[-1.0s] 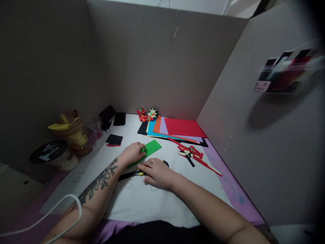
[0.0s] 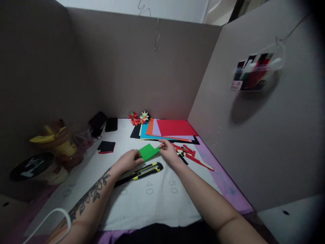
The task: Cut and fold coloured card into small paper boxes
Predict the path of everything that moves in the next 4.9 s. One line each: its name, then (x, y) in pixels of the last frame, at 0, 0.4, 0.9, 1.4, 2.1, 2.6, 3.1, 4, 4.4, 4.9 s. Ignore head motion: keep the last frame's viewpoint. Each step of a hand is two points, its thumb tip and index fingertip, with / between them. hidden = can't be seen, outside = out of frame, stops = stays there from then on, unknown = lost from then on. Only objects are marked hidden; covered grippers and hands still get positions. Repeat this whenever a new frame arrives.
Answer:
yellow and black utility knife: (143, 173) (143, 173) (141, 175) (156, 153) (174, 148) (172, 150) (163, 152) (165, 154) stops
folded green card: (142, 157) (138, 157) (136, 144) (134, 152) (135, 150) (135, 151) (132, 153) stops
narrow green card strip: (152, 154) (178, 146) (184, 147) stops
left hand: (142, 160)/(140, 159) (137, 161)/(134, 152) (133, 146)/(134, 147) (130, 149)/(132, 148) (134, 157)/(136, 148) (134, 157)/(136, 149) (138, 157)/(145, 153) (139, 157)/(146, 152) (137, 157)/(144, 148) (137, 156)/(143, 149)
right hand: (161, 150)/(159, 142) (189, 141)/(189, 137) (149, 181)/(144, 168) (161, 158)/(158, 152) (178, 150)/(175, 144) (176, 151)/(172, 145) (167, 154)/(161, 149) (170, 156)/(164, 151) stops

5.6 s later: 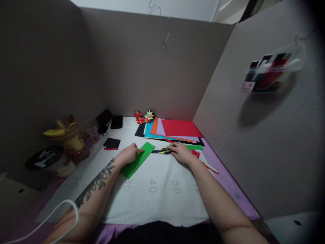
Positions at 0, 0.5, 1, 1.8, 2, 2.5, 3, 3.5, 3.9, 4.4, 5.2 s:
yellow and black utility knife: (168, 151) (167, 151) (165, 152) (163, 154) (160, 155) (158, 158) (149, 165) (157, 167) (162, 162) (162, 164) (181, 151)
folded green card: (138, 159) (138, 159) (138, 159) (138, 160) (138, 160) (138, 160) (138, 159) (139, 159) (138, 158) (142, 153) (142, 152)
left hand: (136, 154)/(143, 151) (135, 154)/(143, 151) (135, 154)/(142, 152) (132, 169)/(143, 155) (133, 169)/(143, 155) (132, 169)/(143, 155) (134, 163)/(143, 156) (140, 162)/(137, 151) (137, 157)/(135, 157) (146, 163)/(146, 158) (143, 160)/(147, 149)
right hand: (172, 152)/(166, 147) (171, 151)/(165, 148) (170, 153)/(163, 149) (167, 154)/(160, 151) (165, 155)/(159, 152) (164, 158)/(156, 154) (156, 165)/(148, 162) (164, 165)/(155, 163) (166, 165)/(159, 159) (166, 166)/(160, 162) (184, 153)/(180, 148)

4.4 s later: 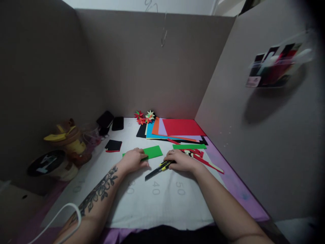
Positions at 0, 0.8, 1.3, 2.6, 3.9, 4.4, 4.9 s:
yellow and black utility knife: (166, 165) (184, 151) (181, 152) (176, 152) (175, 147) stops
folded green card: (144, 154) (144, 153) (144, 153) (143, 151) (142, 146) (140, 154) (140, 148)
left hand: (149, 164)/(148, 159) (146, 161)/(149, 150) (146, 161)/(149, 152) (145, 151)/(147, 150) (141, 148)/(142, 149) stops
right hand: (169, 167)/(163, 163) (188, 153)/(183, 148) (184, 154)/(179, 150) (177, 153)/(174, 150) (177, 150)/(174, 144) stops

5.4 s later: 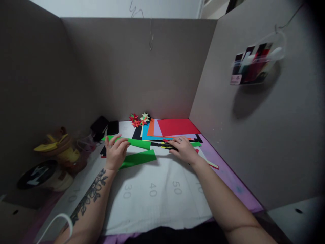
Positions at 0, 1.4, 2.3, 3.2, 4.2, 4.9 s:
yellow and black utility knife: (169, 146) (162, 157) (163, 156) (163, 151) (162, 157) (163, 159)
folded green card: (128, 142) (129, 151) (133, 160) (129, 161) stops
left hand: (128, 144)/(130, 144) (130, 146)/(132, 147) (132, 152)/(131, 156) (142, 164)/(144, 153) (133, 161)/(145, 153) (134, 160)/(145, 154)
right hand: (170, 150)/(166, 143) (163, 160)/(156, 156) (163, 162)/(157, 153) (162, 154)/(157, 151) (161, 159)/(157, 156) (162, 161)/(158, 158)

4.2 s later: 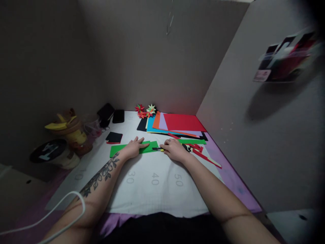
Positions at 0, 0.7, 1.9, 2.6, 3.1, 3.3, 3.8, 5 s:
yellow and black utility knife: (166, 149) (167, 151) (167, 148) (160, 154) (158, 156) (157, 157) (142, 167) (170, 152)
folded green card: (133, 149) (132, 149) (134, 159) (134, 159) (132, 160) (132, 160) (133, 160) (137, 157)
left hand: (136, 149)/(148, 144) (137, 149)/(148, 144) (136, 157)/(145, 152) (136, 157)/(145, 153) (128, 163)/(138, 157) (122, 166)/(134, 156) (127, 163)/(134, 158) (138, 168)/(139, 151)
right hand: (164, 151)/(160, 148) (165, 153)/(161, 150) (166, 150)/(161, 148) (160, 155)/(156, 154) (156, 159)/(152, 157) (155, 160)/(151, 157) (140, 172)/(137, 169) (169, 152)/(164, 148)

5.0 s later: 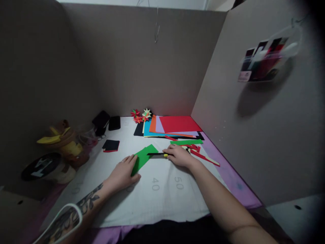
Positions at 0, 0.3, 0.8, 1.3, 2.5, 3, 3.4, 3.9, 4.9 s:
yellow and black utility knife: (169, 155) (169, 158) (169, 158) (167, 157) (169, 144) (167, 155) stops
folded green card: (137, 163) (137, 162) (137, 162) (135, 162) hidden (130, 168) (131, 169) (130, 167) (130, 166)
left hand: (138, 174)/(137, 157) (137, 171)/(137, 159) (140, 173)/(138, 158) (134, 162)/(135, 162) unknown
right hand: (168, 156)/(162, 152) (169, 160)/(162, 156) (168, 160)/(161, 156) (165, 159)/(159, 154) (169, 146)/(165, 140) (165, 156)/(159, 153) (166, 156)/(161, 153) (166, 155)/(160, 153) (167, 157)/(162, 156)

